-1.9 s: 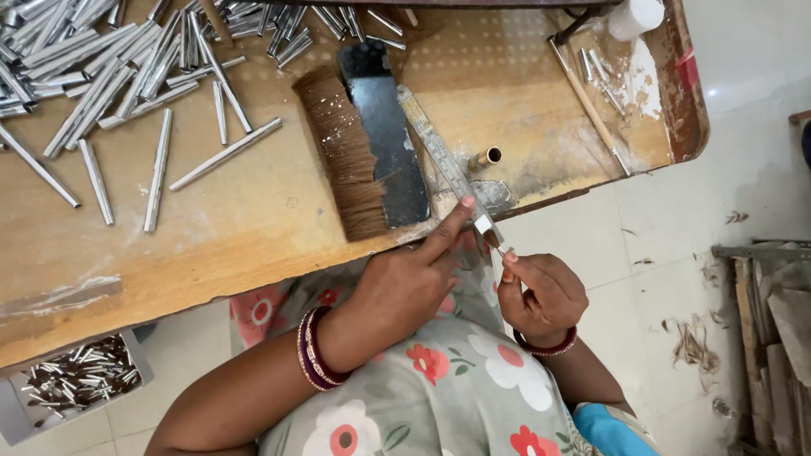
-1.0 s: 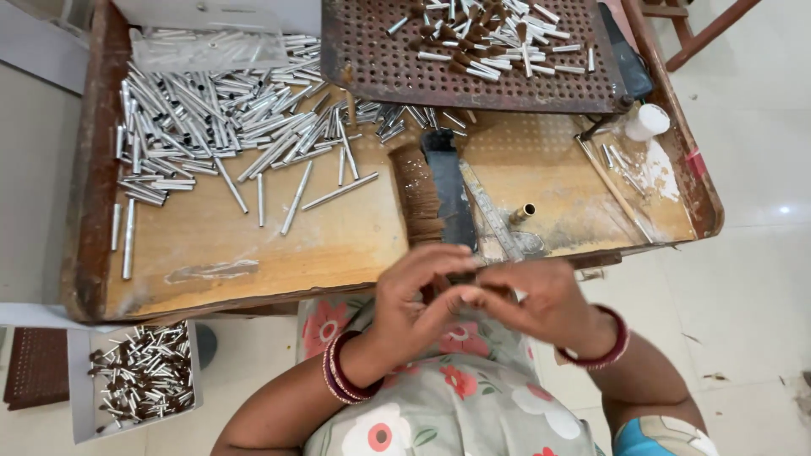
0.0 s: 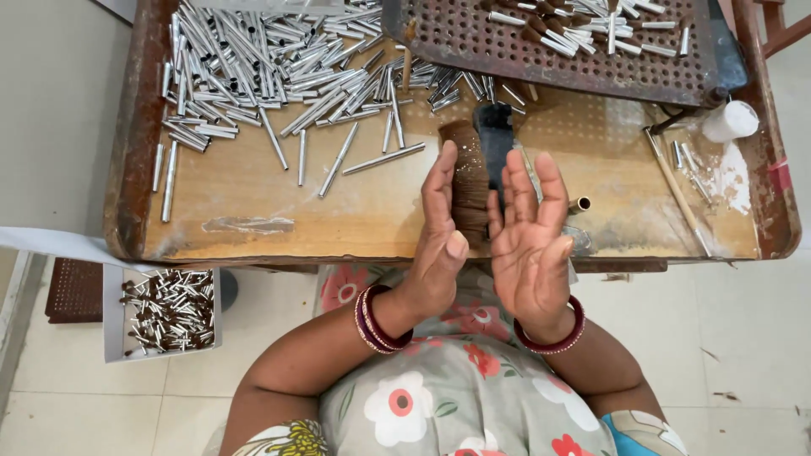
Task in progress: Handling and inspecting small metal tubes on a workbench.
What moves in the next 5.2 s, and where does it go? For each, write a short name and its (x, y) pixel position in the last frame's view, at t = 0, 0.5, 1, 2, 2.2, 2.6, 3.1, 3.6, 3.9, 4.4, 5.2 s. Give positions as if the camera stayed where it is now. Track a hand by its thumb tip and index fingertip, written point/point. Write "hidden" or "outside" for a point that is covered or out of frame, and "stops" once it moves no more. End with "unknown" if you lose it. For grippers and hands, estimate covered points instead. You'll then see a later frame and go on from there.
brass tube mould: (578, 205) (578, 205) (578, 205) (578, 205) (578, 205) (578, 205) (578, 205) (578, 205) (588, 207) (599, 207) (590, 199)
tuft of brown bristles: hidden hidden hidden (508, 215) (563, 243) (576, 228) (589, 212) (601, 199) (585, 205) (595, 204) (590, 196)
left hand: (456, 239)/(442, 145) (439, 210)/(429, 170) (465, 227)/(462, 209) (497, 215)/(492, 229) (545, 230)/(533, 243) (559, 216)/(546, 215) (564, 222)/(613, 161) (503, 117)/(490, 88) (436, 22)/(415, 27) (356, 177)/(350, 140) (460, 224)/(457, 222)
right hand: (575, 241)/(545, 158) (473, 214)/(473, 206) (477, 213)/(485, 214) (612, 210)/(620, 208) (546, 250)/(583, 206) (617, 220)/(615, 218) (601, 204)/(603, 204) (590, 216)/(643, 169) (569, 212)/(587, 201) (573, 206)/(594, 203) (593, 192)/(602, 186)

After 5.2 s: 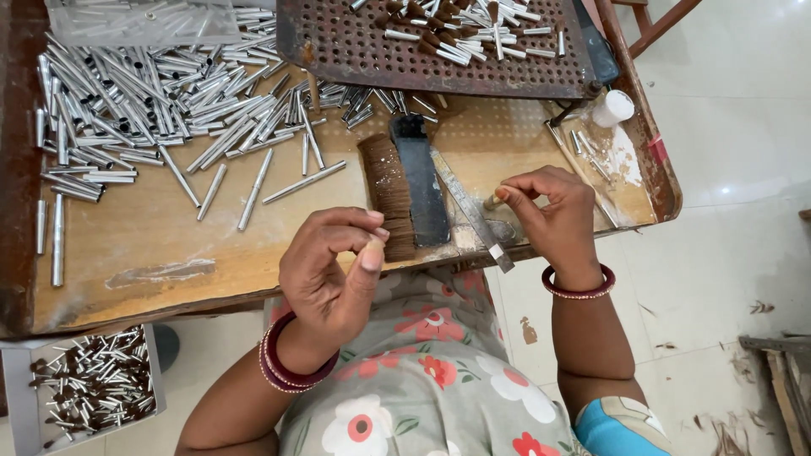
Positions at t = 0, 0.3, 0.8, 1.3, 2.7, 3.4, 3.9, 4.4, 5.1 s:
short silver ferrule tube: hidden hidden hidden hidden hidden (481, 290) (460, 264) (459, 271) (448, 271)
tuft of brown bristles: (499, 195) (517, 213) (496, 255) (475, 249) (513, 241) (493, 257) (472, 264) (468, 266) (462, 271)
left hand: (374, 246)/(371, 244) (440, 235)/(432, 203) (483, 252)/(479, 257) (467, 250)/(462, 247) (271, 157)/(279, 141) (476, 295)/(474, 296) (437, 269)/(447, 254) (438, 274)/(450, 258) (441, 276)/(439, 263)
right hand: (501, 191)/(508, 185) (528, 207)/(527, 206) (522, 264)/(514, 243) (480, 237)/(488, 234) (524, 240)/(528, 227) (509, 256)/(505, 247) (487, 263)/(481, 257) (465, 280)/(475, 264) (479, 347)/(478, 254)

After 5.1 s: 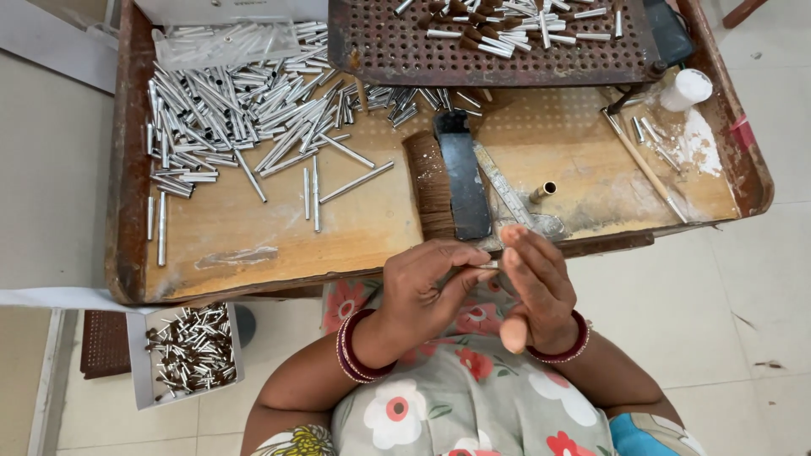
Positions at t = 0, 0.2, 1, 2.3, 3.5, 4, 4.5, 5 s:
wooden stick with metal tips: (644, 166) (644, 166) (644, 166) (490, 252) (602, 148) stops
short silver ferrule tube: (488, 265) (489, 266) (476, 235) (434, 223) (489, 279) (495, 273) (552, 274) (557, 283)
tuft of brown bristles: (502, 265) (500, 266) hidden hidden hidden hidden hidden (550, 270)
left hand: (481, 269)/(478, 257) (484, 273)/(482, 259) (462, 251)/(465, 231) (434, 230)/(433, 229) (467, 261)/(475, 262) (498, 283)/(500, 278) (523, 311)/(524, 274) (514, 315)/(503, 295)
right hand: (514, 342)/(518, 249) (513, 338)/(509, 252) (502, 249)/(505, 238) (511, 262)/(518, 252) (494, 294)/(506, 281) (498, 284)/(509, 280) (546, 292)/(562, 283) (571, 294)/(567, 282)

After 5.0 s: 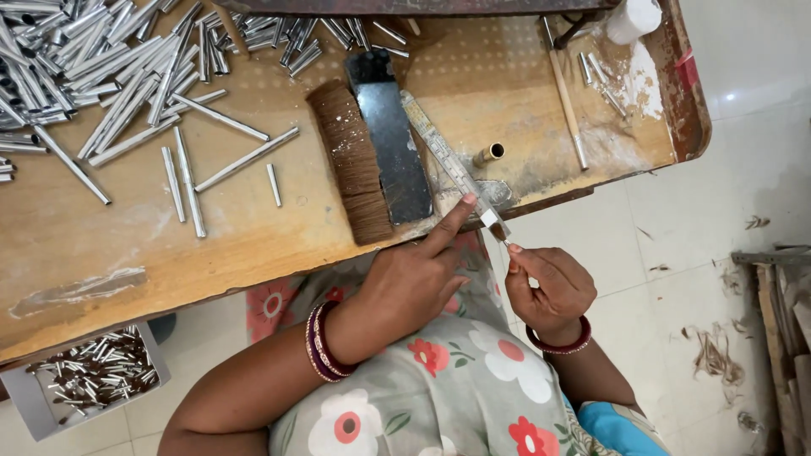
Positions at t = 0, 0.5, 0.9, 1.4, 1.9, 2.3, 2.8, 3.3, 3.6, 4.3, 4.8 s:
brass tube mould: (489, 155) (489, 155) (489, 155) (489, 155) (489, 155) (489, 155) (489, 155) (496, 153) (500, 153) (508, 151) (504, 142)
short silver ferrule tube: (507, 246) outside hidden hidden hidden hidden hidden hidden hidden hidden hidden
tuft of brown bristles: hidden hidden hidden hidden hidden (430, 232) hidden hidden hidden (509, 147) (503, 137)
left hand: (463, 286)/(449, 265) (342, 212)/(346, 188) (381, 234)/(334, 138) (331, 219)/(296, 165) (371, 216)/(366, 196) (416, 245)/(404, 248) (398, 193)/(396, 197) (480, 164)/(505, 81) (479, 181)/(502, 99) (312, 170)/(295, 166) (315, 174)/(298, 172)
right hand: (521, 256)/(517, 246) outside (420, 218)/(425, 197) (377, 218)/(375, 205) (386, 196)/(396, 194) (433, 238)/(455, 229) (554, 186)/(552, 170) (509, 140)/(509, 141) (480, 197)/(508, 112) (477, 159)/(502, 140) (472, 152)/(497, 133)

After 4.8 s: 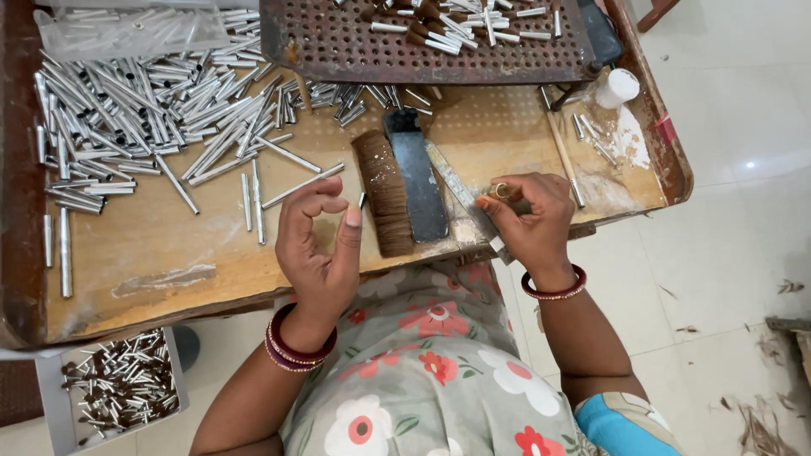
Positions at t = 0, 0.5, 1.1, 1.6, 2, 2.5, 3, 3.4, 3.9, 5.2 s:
wooden stick with metal tips: (561, 147) (561, 147) (561, 147) (561, 147) (561, 147) (561, 147) (561, 147) (561, 147) (561, 147) (550, 128)
short silver ferrule tube: (361, 200) (361, 200) (361, 200) (361, 200) (361, 200) (356, 198) (462, 264) (462, 267) (450, 268) (408, 229)
tuft of brown bristles: (502, 189) (494, 190) (508, 222) (496, 250) (472, 258) (500, 240) (482, 261) (483, 263) (485, 266) hidden
left hand: (353, 208)/(340, 206) (352, 210)/(339, 207) (458, 228)/(454, 196) (478, 241)/(475, 254) (446, 250)/(441, 242) (351, 213)/(351, 199) (445, 267)/(455, 249) (443, 270)/(456, 252) (438, 269)/(449, 254) (412, 235)/(410, 231)
right hand: (476, 200)/(497, 186) (484, 190)/(502, 177) (538, 217)/(532, 213) (485, 268)/(493, 229) (495, 254)/(501, 249) (508, 240)/(515, 231) (500, 261)/(492, 253) (477, 260)/(489, 258) (485, 291)/(502, 243) (563, 153)/(574, 158)

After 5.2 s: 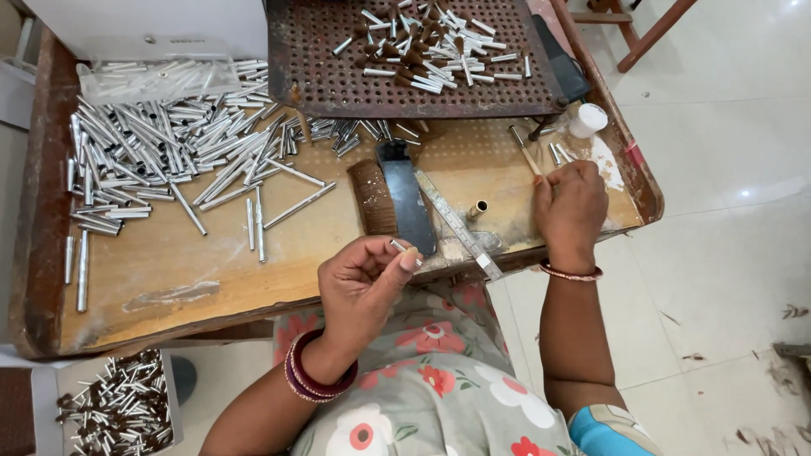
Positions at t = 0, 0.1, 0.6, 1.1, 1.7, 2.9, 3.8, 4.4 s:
wooden stick with metal tips: (530, 160) (533, 172) (458, 266) (486, 198) (485, 193) (485, 193) (485, 193) hidden
short silver ferrule tube: (403, 250) (386, 244) (381, 239) (405, 255) (445, 291) (504, 286) (473, 293) hidden
tuft of brown bristles: hidden hidden hidden (395, 246) hidden hidden (466, 282) hidden
left hand: (407, 257)/(405, 254) (390, 251)/(391, 246) (381, 242)/(384, 234) (410, 261)/(411, 251) (430, 280)/(436, 275) (473, 344)/(465, 313) (473, 305)/(467, 311) (373, 254)/(351, 217)
right hand: (543, 181)/(553, 185) (543, 189)/(552, 192) (476, 278)/(482, 270) (504, 230)/(509, 217) (456, 303)/(462, 289) (510, 294)/(517, 285) (477, 318)/(482, 317) (447, 143)/(462, 105)

